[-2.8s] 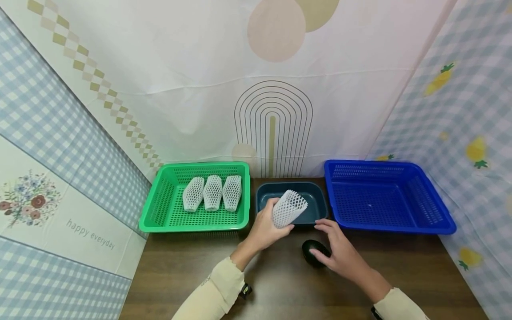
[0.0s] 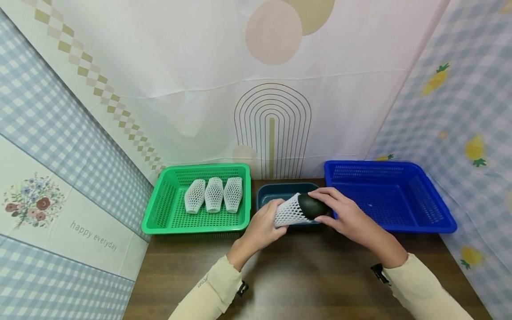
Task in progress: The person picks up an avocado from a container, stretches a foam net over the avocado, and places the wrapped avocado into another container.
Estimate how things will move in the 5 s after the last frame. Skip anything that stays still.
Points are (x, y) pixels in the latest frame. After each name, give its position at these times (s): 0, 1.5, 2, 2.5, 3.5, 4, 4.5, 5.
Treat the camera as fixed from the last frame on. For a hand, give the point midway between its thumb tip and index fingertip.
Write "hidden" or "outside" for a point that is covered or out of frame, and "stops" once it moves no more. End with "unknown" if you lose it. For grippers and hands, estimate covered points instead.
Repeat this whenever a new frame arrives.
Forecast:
white foam net sleeve: (291, 211) (297, 213) (296, 216) (292, 214) (227, 183) (198, 180) (183, 180) (180, 182)
dark green avocado: (313, 206) (295, 213) (295, 215) (290, 215) (226, 185) (197, 182) (182, 182) (179, 184)
left hand: (288, 213) (291, 212) (292, 214) (292, 214) (229, 184) (199, 182) (182, 183) (179, 187)
right hand: (314, 208) (314, 211) (311, 216) (305, 212) (257, 224) (245, 233) stops

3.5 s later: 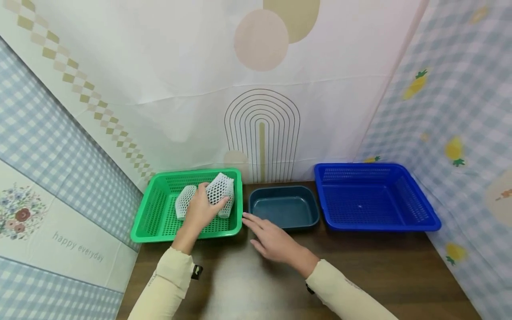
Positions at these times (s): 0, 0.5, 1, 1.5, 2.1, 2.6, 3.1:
white foam net sleeve: (218, 189) (189, 187) (173, 187) (171, 189) (173, 191) (173, 192) (161, 205)
dark green avocado: (217, 191) (188, 189) (172, 189) (170, 191) (172, 193) (172, 194) hidden
left hand: (220, 190) (190, 189) (173, 190) (169, 193) (171, 196) (173, 195) (190, 185)
right hand: (248, 230) (236, 239) (238, 239) (239, 239) (240, 239) (240, 240) (255, 230)

